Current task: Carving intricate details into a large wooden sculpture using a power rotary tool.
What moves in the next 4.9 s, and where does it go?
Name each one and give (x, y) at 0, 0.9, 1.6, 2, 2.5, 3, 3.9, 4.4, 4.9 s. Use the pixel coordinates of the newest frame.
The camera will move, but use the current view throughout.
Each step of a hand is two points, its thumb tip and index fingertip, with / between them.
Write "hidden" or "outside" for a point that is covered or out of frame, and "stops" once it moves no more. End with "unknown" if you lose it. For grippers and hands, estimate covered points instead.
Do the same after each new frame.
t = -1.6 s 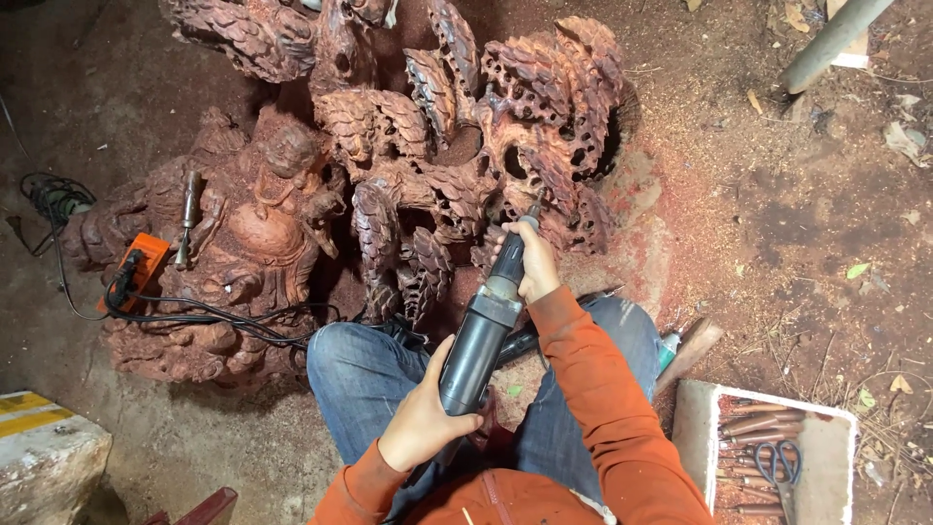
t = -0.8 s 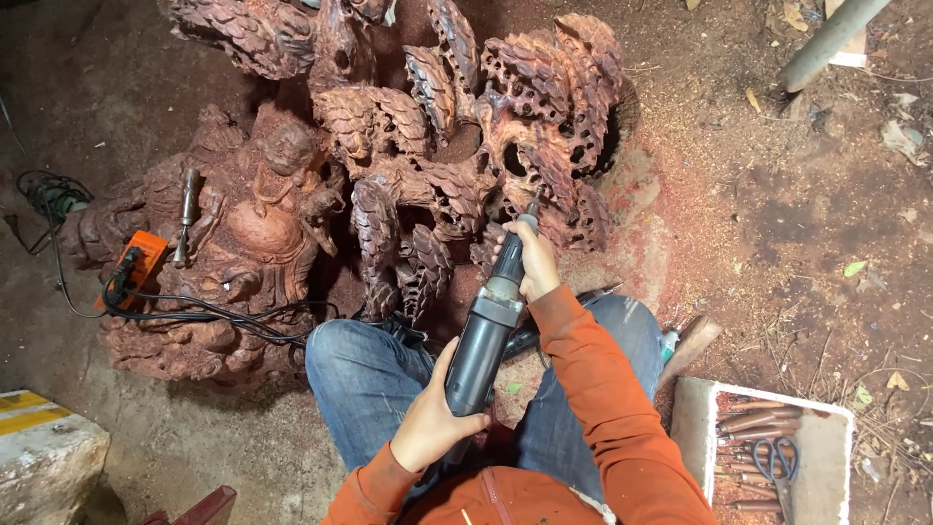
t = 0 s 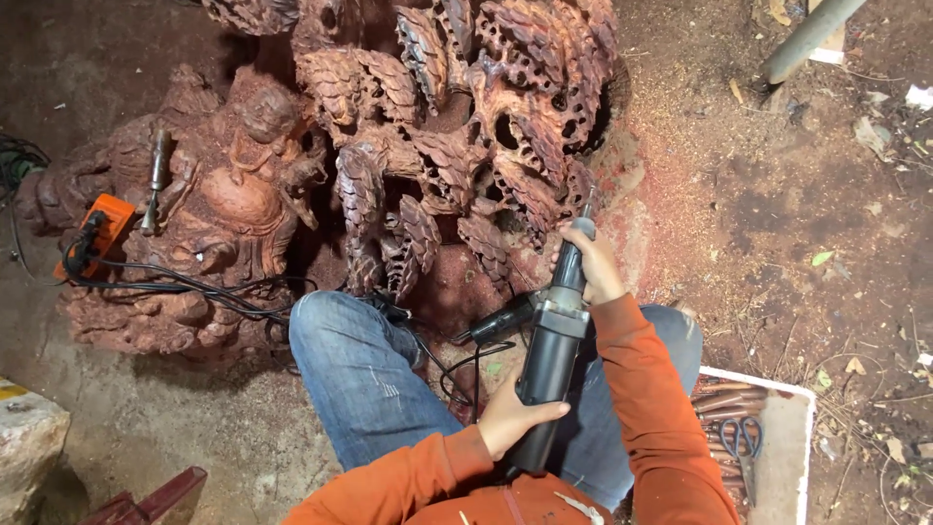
large black rotary grinder: (558, 335) (575, 326) stops
left hand: (559, 410)/(546, 367) (596, 394)/(574, 368) (593, 392)/(573, 365) (592, 391)/(573, 367) (591, 392)/(568, 366) (592, 395)/(572, 370) (593, 395)/(574, 367) (591, 397)/(573, 373) (591, 395)/(571, 366)

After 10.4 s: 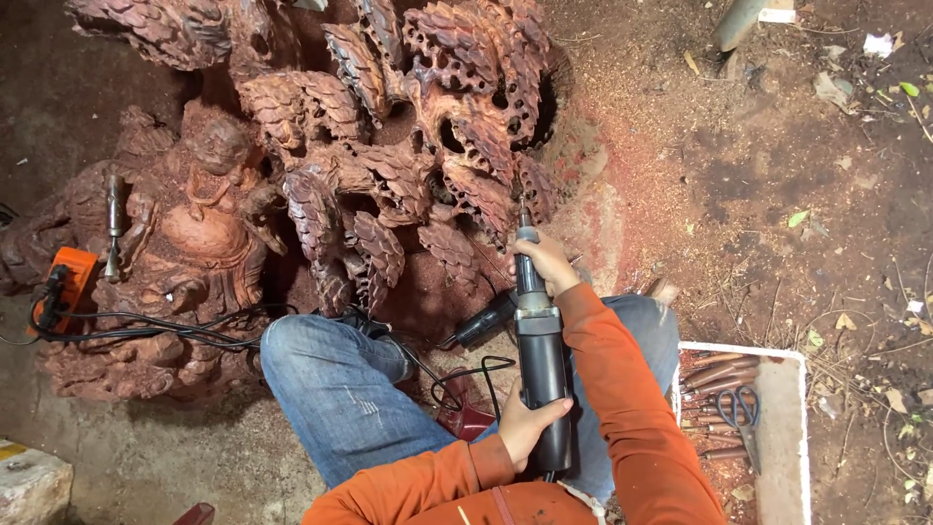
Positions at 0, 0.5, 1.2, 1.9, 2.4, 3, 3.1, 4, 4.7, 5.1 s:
large black rotary grinder: (538, 337) (540, 332) (536, 337) (536, 332) (542, 339) (540, 330) (538, 327) (558, 318) (516, 324) (498, 342)
left hand: (564, 405)/(543, 378) (563, 400)/(544, 376) (562, 407)/(544, 382) (561, 397)/(543, 377) (564, 408)/(544, 383) (564, 399)/(551, 381) (559, 395)/(550, 375) (595, 371)/(580, 370) (494, 408)/(476, 342) (501, 425)/(469, 358)
right hand: (516, 246)/(513, 238) (520, 241)/(520, 227) (515, 248)/(515, 233) (514, 242)/(515, 227) (519, 248)/(522, 235) (521, 241)/(518, 234) (516, 238)/(516, 238) (524, 228)/(521, 231) (564, 218)/(566, 212) (512, 238)/(517, 237)

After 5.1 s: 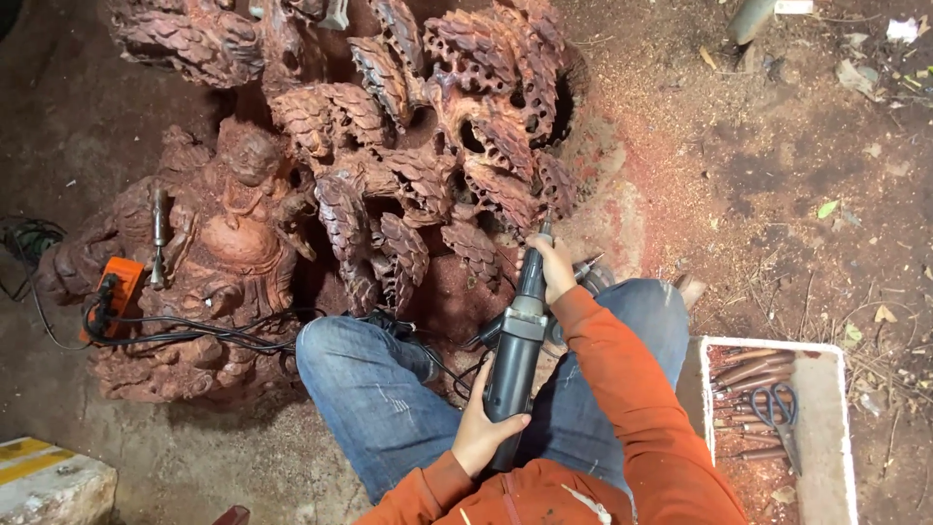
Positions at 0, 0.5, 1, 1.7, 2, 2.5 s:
large black rotary grinder: (520, 341) (528, 335) (526, 338) (521, 348) (533, 353) (520, 384)
left hand: (526, 422)/(493, 358) (536, 412)/(501, 351) (531, 417)/(501, 356) (519, 430)/(491, 364) (478, 441)/(483, 406) (456, 489)/(460, 433)
right hand: (531, 239)/(536, 238) (536, 234)/(541, 231) (535, 239)/(541, 236) (538, 251)/(540, 242) (577, 261)/(570, 255) (571, 289)/(563, 288)

